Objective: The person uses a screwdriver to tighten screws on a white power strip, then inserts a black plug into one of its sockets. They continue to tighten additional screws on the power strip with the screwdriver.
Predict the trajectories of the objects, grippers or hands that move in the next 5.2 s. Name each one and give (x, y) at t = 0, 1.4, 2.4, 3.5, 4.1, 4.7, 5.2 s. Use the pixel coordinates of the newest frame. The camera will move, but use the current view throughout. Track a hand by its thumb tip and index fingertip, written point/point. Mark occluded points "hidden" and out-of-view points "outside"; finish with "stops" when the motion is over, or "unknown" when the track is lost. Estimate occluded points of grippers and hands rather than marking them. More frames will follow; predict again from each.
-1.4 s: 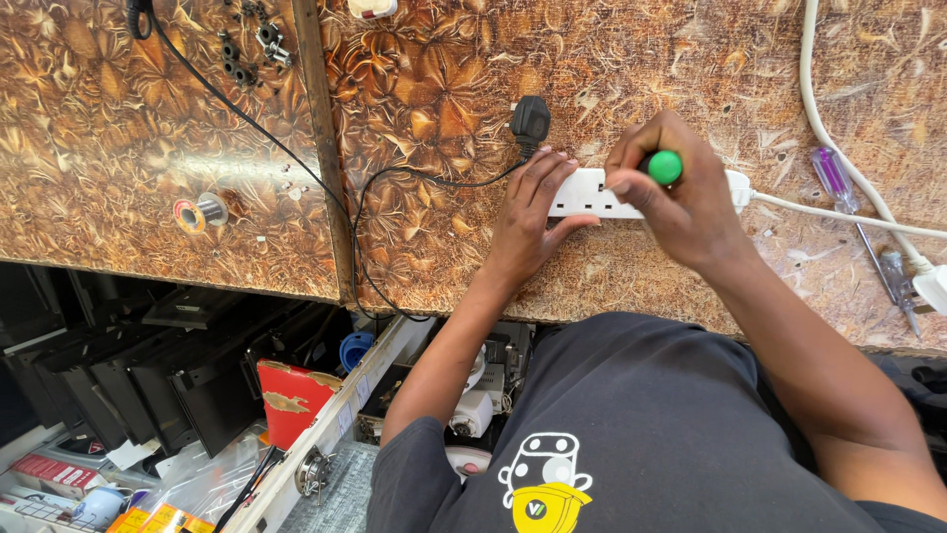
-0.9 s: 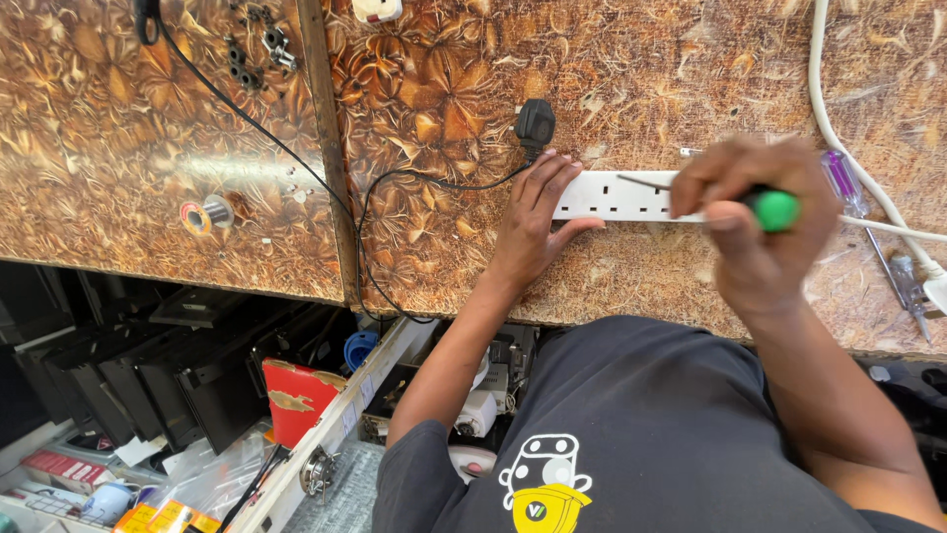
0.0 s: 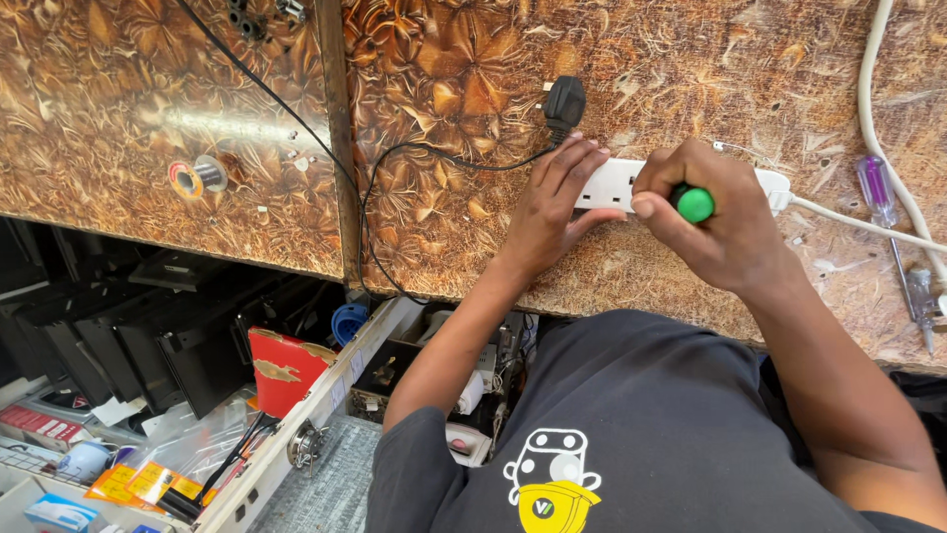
white power strip: (627, 187) (641, 192) (668, 196) (671, 192) (661, 191) (649, 190) (670, 197)
green and black screwdriver: (684, 200) (709, 171) (856, 252) (703, 273) (738, 217) (723, 228) (890, 283)
right hand: (634, 201)/(657, 203) (664, 157)/(674, 171) (825, 244)/(810, 244) (686, 290)/(677, 280) (713, 229)/(711, 244) (697, 240)/(701, 256) (881, 289)/(862, 281)

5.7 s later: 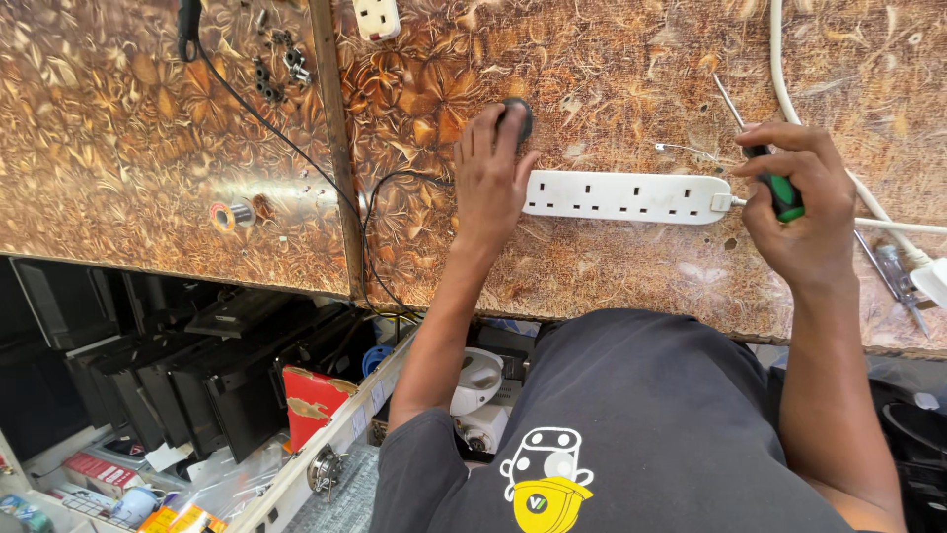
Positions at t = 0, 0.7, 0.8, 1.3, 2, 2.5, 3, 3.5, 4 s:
black plug: (515, 120) (573, 199) (575, 200) (589, 197) (599, 199) (598, 199) (597, 199) (596, 199) (589, 195)
green and black screwdriver: (765, 166) (781, 191) (780, 191) (786, 199) (780, 201) (787, 192) (785, 189) (784, 208) (782, 273)
left hand: (539, 154)/(519, 107) (585, 221)/(556, 192) (587, 223)/(559, 205) (600, 212)/(588, 176) (587, 141)/(594, 130) (629, 122)/(608, 143) (636, 133)/(624, 148) (609, 153)/(602, 167) (609, 229)/(589, 168)
right hand: (762, 182)/(743, 171) (775, 204)/(762, 198) (775, 204)/(759, 199) (780, 209)/(763, 204) (772, 207)/(754, 210) (775, 200)/(761, 200) (772, 196)/(757, 196) (760, 208)/(764, 210) (753, 239)/(764, 234)

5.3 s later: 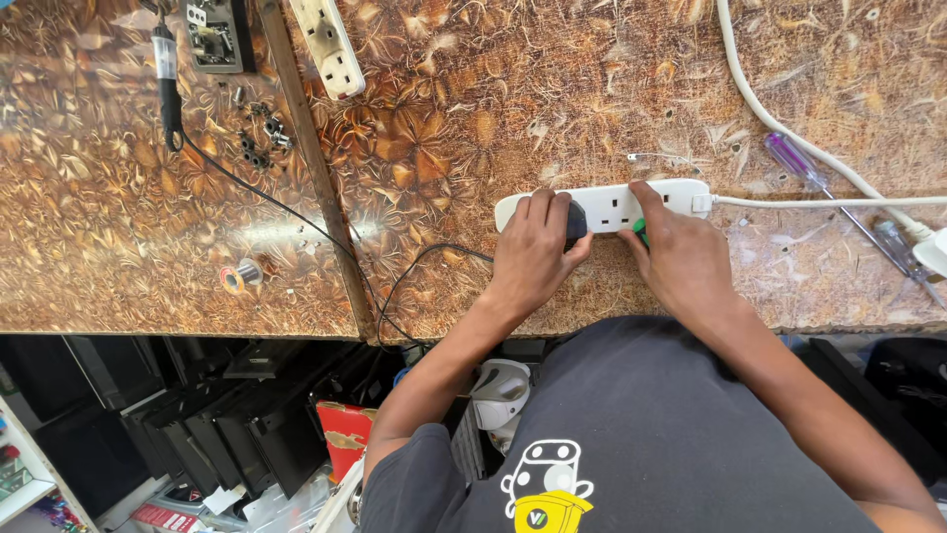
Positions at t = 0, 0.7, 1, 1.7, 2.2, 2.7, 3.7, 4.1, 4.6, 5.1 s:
white power strip: (604, 207) (605, 204) (599, 210) (599, 212) (599, 212) (599, 212) (599, 212) (599, 212) (640, 237) (604, 254)
black plug: (573, 221) (599, 240) (532, 164) (531, 166) (531, 166) (533, 166) (522, 157) (503, 150) stops
green and black screwdriver: (641, 228) (639, 226) (641, 228) (695, 213) (663, 216) (626, 239) (718, 223) outside (902, 126) (899, 153)
left hand: (586, 233)/(563, 199) (632, 267)/(592, 221) (555, 186)/(525, 144) (553, 173)/(511, 146) (551, 171)/(509, 147) (551, 172)/(511, 146) (539, 171)/(503, 140) (542, 170)/(506, 120) (665, 264)/(650, 205) (609, 193)/(643, 231)
right hand: (628, 229)/(640, 187) (624, 228)/(635, 183) (629, 230)/(639, 183) (709, 227)/(740, 199) (654, 233)/(692, 205) (592, 246)/(627, 227) (696, 230)/(714, 200) (928, 157)/outside (805, 160)/(833, 153) (787, 185)/(820, 153)

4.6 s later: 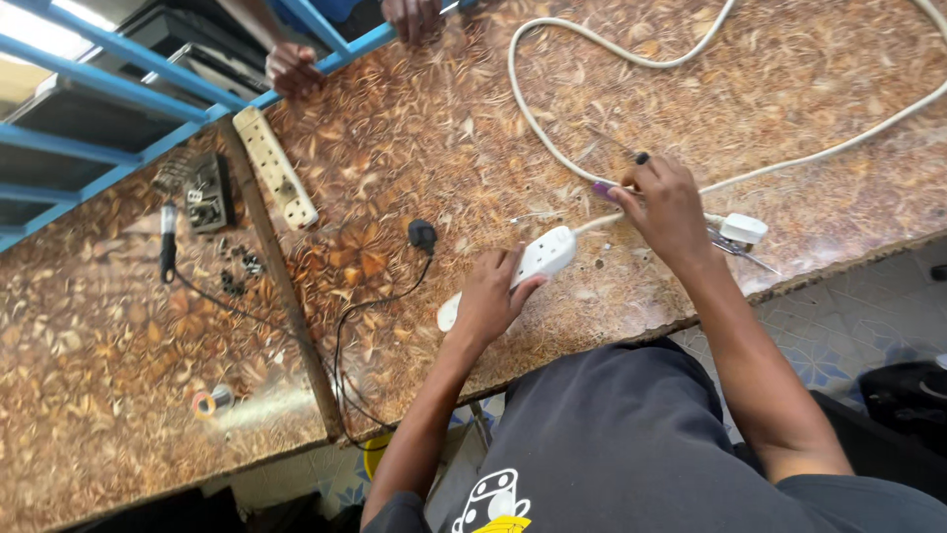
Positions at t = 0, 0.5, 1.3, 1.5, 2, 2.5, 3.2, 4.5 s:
white power strip: (521, 269) (502, 290) (512, 284) stops
purple screwdriver: (605, 190) (612, 201) (592, 252) (581, 238) (572, 225) (564, 218) (548, 217) (666, 192)
left hand: (543, 282)/(522, 247) (489, 243)/(525, 268) (495, 247)/(536, 251) (495, 245)/(537, 255) (500, 245)/(533, 255) (503, 241)/(539, 254) (506, 238)/(540, 264) (498, 247)/(538, 253)
right hand: (608, 196)/(625, 189) (616, 220)/(622, 193) (605, 260)/(636, 241) (595, 249)/(619, 230) (560, 236)/(587, 220) (570, 215)/(604, 218) (572, 210)/(555, 208) (662, 179)/(677, 171)

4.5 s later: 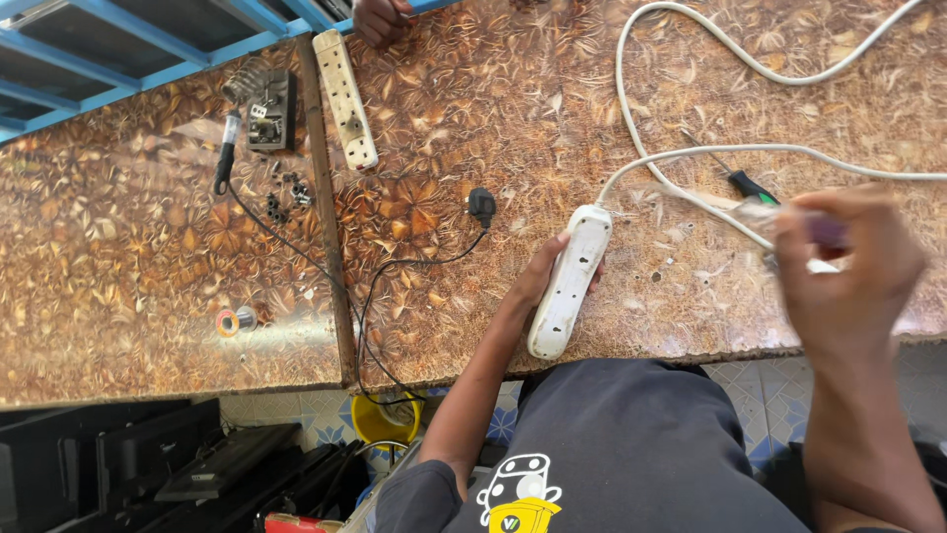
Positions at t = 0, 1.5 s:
green and black screwdriver: (744, 184) (735, 270)
purple screwdriver: (784, 222) (836, 177)
left hand: (567, 235)/(603, 251) (578, 215)/(625, 236)
right hand: (789, 208)/(807, 203) (734, 291)/(776, 263)

